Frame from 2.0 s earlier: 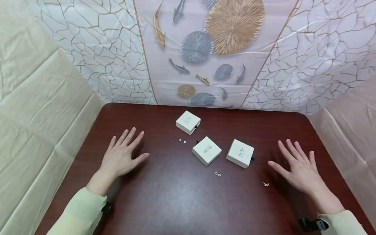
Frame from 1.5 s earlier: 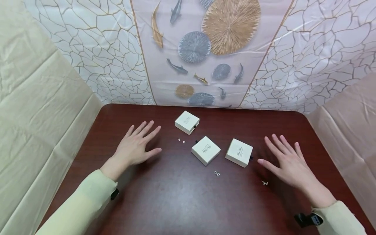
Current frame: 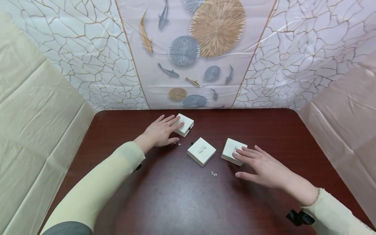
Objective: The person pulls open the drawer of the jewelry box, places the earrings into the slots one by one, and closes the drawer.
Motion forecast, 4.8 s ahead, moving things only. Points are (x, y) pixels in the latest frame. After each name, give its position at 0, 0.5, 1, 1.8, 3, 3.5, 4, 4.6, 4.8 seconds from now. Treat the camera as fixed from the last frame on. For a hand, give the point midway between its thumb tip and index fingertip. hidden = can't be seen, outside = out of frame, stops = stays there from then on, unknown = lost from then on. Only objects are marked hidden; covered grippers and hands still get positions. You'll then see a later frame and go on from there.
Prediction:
white jewelry box with sliding drawer: (183, 125) (183, 125) (183, 125) (182, 125) (157, 135) (146, 143) (141, 147) stops
right hand: (237, 164) (235, 169) (232, 172) (223, 172) (207, 161) (204, 158) (198, 156) (187, 158) (183, 157)

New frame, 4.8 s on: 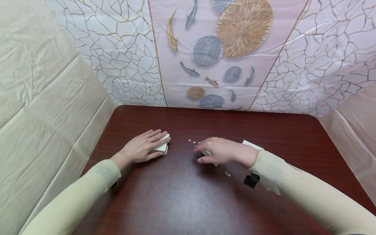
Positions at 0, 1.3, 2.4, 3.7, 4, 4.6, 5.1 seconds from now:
right hand: (200, 155) (178, 143) (173, 144) (182, 144) (184, 144) (186, 144) (188, 144)

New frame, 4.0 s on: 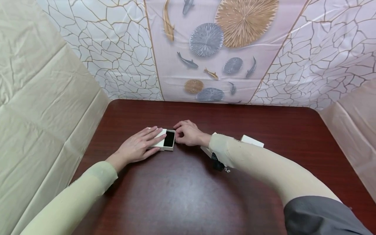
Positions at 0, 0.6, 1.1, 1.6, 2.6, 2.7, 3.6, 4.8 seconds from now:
right hand: (182, 140) (185, 140) (186, 140) (193, 127) (193, 136) (193, 135) (192, 133) (190, 130)

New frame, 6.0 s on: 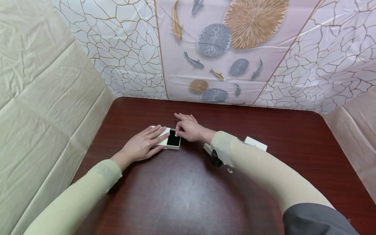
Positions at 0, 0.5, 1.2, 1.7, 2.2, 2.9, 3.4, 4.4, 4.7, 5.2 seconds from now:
right hand: (182, 134) (181, 135) (181, 137) (181, 136) (181, 135) (181, 136) (181, 135) (202, 137) stops

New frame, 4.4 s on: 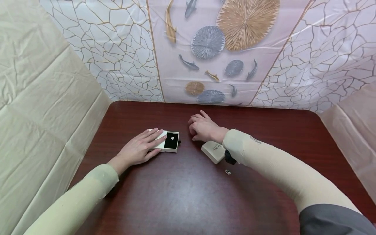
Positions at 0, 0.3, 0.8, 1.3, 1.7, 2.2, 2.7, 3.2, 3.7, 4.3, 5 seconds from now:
small stud earring: hidden hidden (193, 140) (192, 140) (186, 139) (178, 143) (174, 145) stops
right hand: (199, 138) (200, 140) (199, 139) (198, 137) (193, 138) (185, 142) (180, 144) (177, 145) stops

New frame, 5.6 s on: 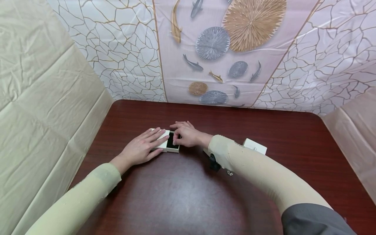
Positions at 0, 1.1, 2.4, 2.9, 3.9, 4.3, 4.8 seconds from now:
right hand: (179, 143) (182, 138) (187, 143) (187, 143) (179, 143) stops

